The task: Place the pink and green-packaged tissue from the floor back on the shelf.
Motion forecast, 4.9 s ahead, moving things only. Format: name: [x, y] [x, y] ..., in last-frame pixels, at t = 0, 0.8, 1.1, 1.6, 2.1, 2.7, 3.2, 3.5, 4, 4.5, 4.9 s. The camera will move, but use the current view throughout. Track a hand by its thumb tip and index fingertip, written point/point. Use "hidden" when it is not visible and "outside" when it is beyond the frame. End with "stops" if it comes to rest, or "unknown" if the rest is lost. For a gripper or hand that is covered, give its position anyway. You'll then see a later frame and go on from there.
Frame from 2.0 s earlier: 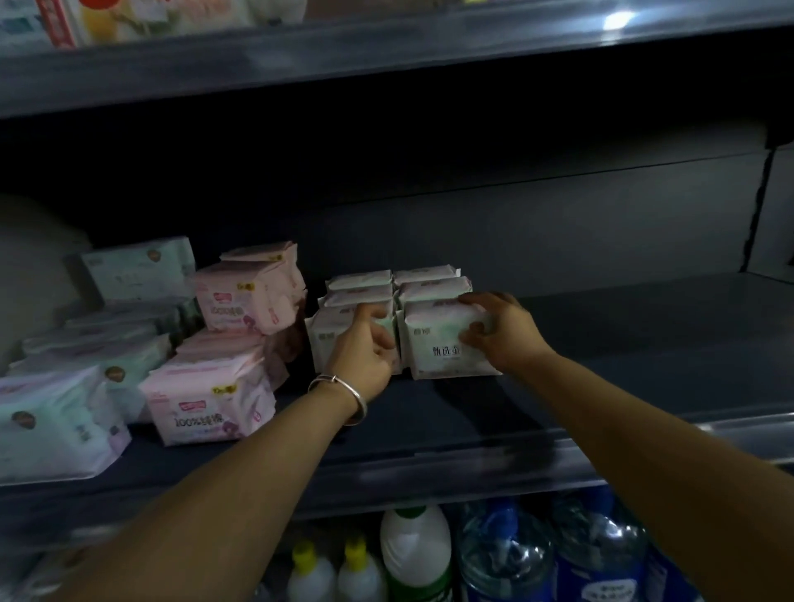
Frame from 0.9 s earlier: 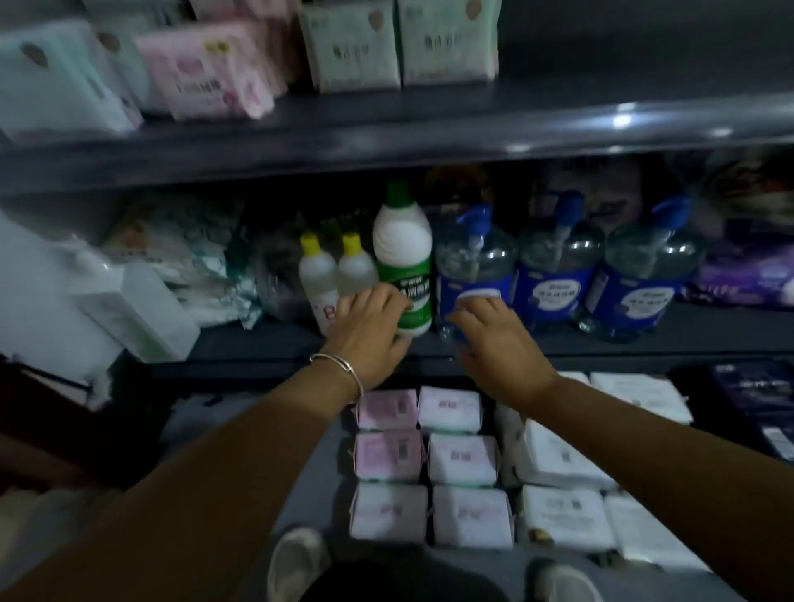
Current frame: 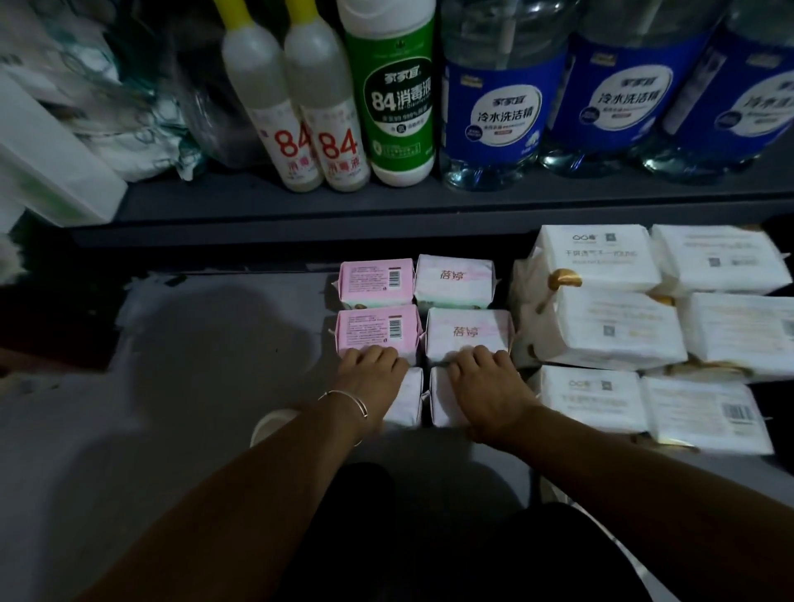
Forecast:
pink and green tissue pack: [391, 397] outside hidden hidden hidden hidden hidden hidden hidden hidden hidden
pink and green tissue pack: [464, 397] hidden hidden hidden hidden outside outside stops
left hand: [385, 408]/[406, 357] outside unknown
right hand: [460, 412]/[448, 351] outside unknown

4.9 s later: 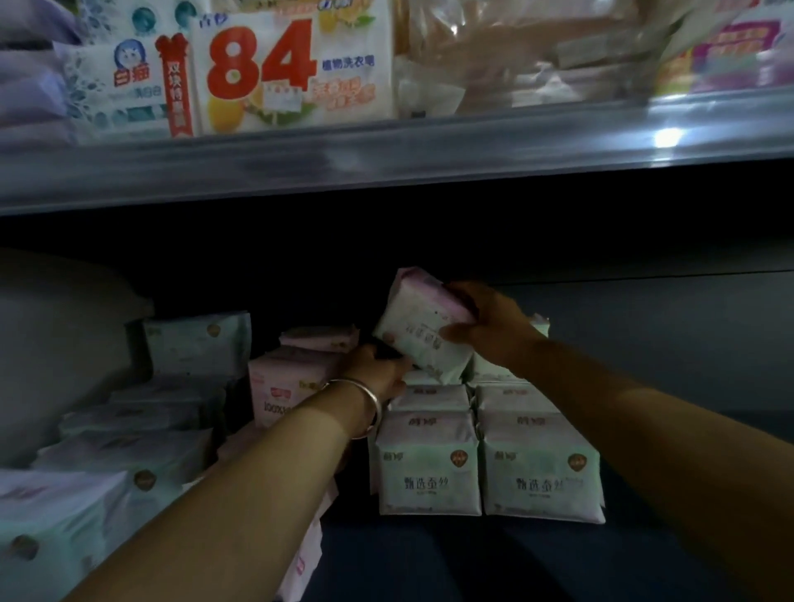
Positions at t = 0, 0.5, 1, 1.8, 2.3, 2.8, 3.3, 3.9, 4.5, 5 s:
pink and green tissue pack: [426, 325] [416, 323] [433, 346] [418, 333] stops
pink and green tissue pack: hidden hidden hidden hidden hidden hidden outside hidden outside [530, 465]
pink and green tissue pack: hidden hidden hidden hidden hidden hidden outside hidden outside [736, 528]
left hand: [415, 356]/[408, 350] [417, 344]/[385, 298] [413, 349]/[428, 313] [417, 395]/[436, 345] outside outside outside outside outside/[526, 523] [490, 438]/[456, 356]
right hand: [441, 331]/[443, 287] [487, 323]/[486, 306] [530, 368]/[510, 353] [540, 405]/[527, 382] outside unknown

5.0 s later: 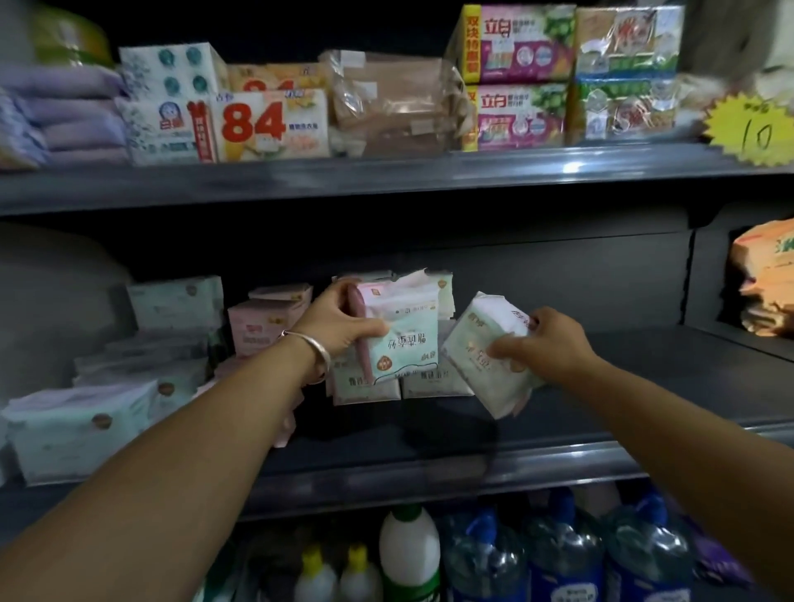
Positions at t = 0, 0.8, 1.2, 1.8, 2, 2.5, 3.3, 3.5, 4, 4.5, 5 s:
pink and green tissue pack: [398, 326] [412, 330] [410, 320] [402, 313] [381, 285] [386, 292] [366, 310] stops
pink and green tissue pack: [494, 354] [488, 326] [486, 328] [480, 333] [477, 339] [461, 323] [437, 293] [435, 293] [442, 309] [443, 352] [447, 345]
left hand: [390, 329]/[372, 288] [387, 307]/[395, 310] [407, 321]/[379, 285] [398, 303]/[361, 273] [376, 282]/[344, 269] [382, 307]/[367, 287] [367, 322]/[326, 278] [365, 319]/[342, 277] [407, 289]/[407, 295] [431, 381]/[415, 331] [437, 373]/[424, 326]
right hand: [486, 350]/[512, 333] [483, 326]/[506, 313] [483, 331]/[503, 315] [475, 334]/[499, 319] [473, 336]/[496, 325] [456, 323]/[479, 306] [431, 297]/[446, 277] [429, 294]/[444, 275] [440, 305]/[450, 296] [454, 371]/[448, 302] [461, 361]/[463, 312]

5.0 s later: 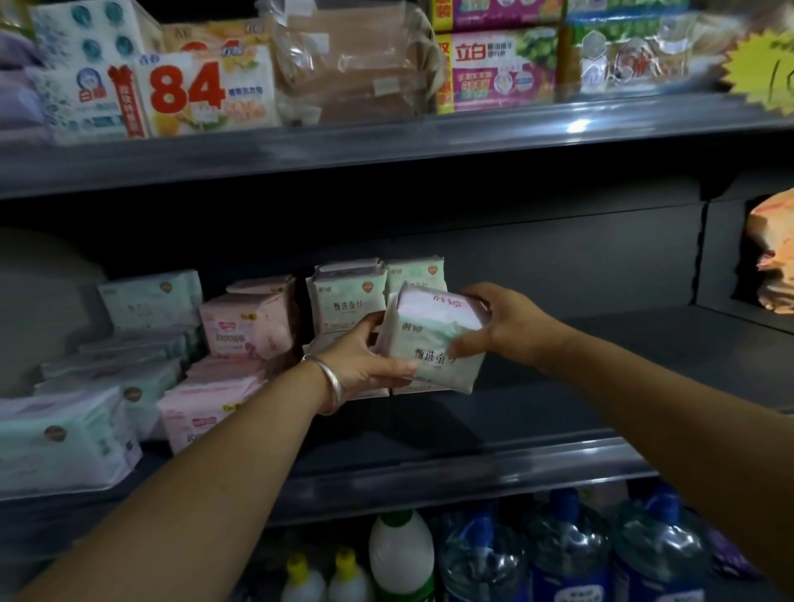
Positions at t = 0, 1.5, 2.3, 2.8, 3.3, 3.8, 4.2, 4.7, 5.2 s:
pink and green tissue pack: [432, 338] [416, 291] stops
pink and green tissue pack: hidden hidden outside outside outside outside [390, 459] [376, 359] [384, 349]
pink and green tissue pack: hidden hidden outside outside outside [533, 593] [527, 428] [499, 354] [485, 340]
left hand: [419, 370]/[407, 317] [385, 373]/[382, 363] outside outside outside outside/[381, 599] [360, 462]/[342, 398] [361, 385]/[338, 341] [378, 390]/[342, 325]
right hand: [446, 356]/[449, 300] [429, 350]/[426, 318] outside outside outside outside/[549, 566] [529, 439]/[539, 407] [484, 349]/[505, 339] [471, 339]/[494, 326]

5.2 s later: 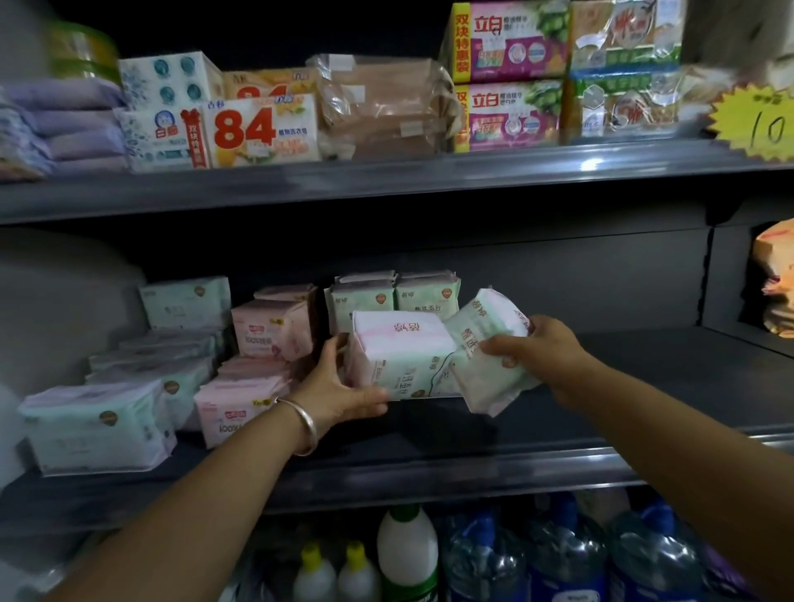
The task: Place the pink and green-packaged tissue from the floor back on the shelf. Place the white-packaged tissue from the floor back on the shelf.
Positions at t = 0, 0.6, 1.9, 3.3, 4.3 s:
pink and green tissue pack: [399, 355] [390, 378] [373, 370] [370, 402] [370, 402]
pink and green tissue pack: [491, 351] [468, 349] [470, 386] stops
left hand: [394, 392]/[362, 332] [374, 369]/[374, 348] [359, 353]/[361, 355] [347, 441]/[348, 449] outside
right hand: [478, 350]/[500, 338] [460, 352]/[483, 332] [469, 389]/[467, 364] [404, 393]/[385, 362] outside

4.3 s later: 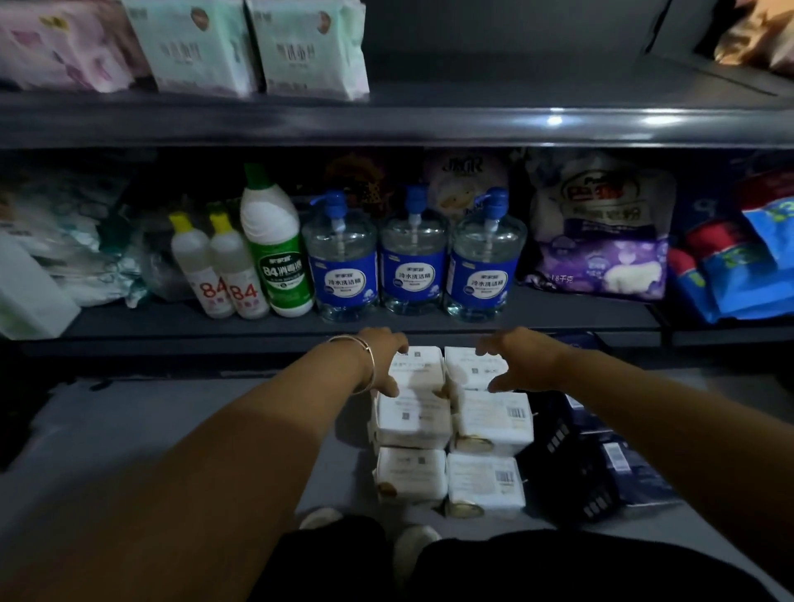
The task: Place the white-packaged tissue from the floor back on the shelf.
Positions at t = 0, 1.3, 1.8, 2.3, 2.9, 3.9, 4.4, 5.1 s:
white tissue pack with gold logo: [413, 418] [427, 367] [488, 180] [528, 29] outside [468, 27] [458, 17] outside
white tissue pack with gold logo: [493, 421] [527, 347] [656, 125] outside outside outside outside outside
left hand: [396, 391]/[404, 344] [429, 366]/[436, 343] [484, 173]/[483, 158] [526, 27]/[514, 13] [495, 11]/outside [474, 59]/[467, 15] [463, 37]/outside outside
right hand: [485, 383]/[475, 346] [533, 352]/[530, 329] [654, 132]/[638, 109] [694, 5]/outside outside outside [547, 7]/outside [552, 13]/outside

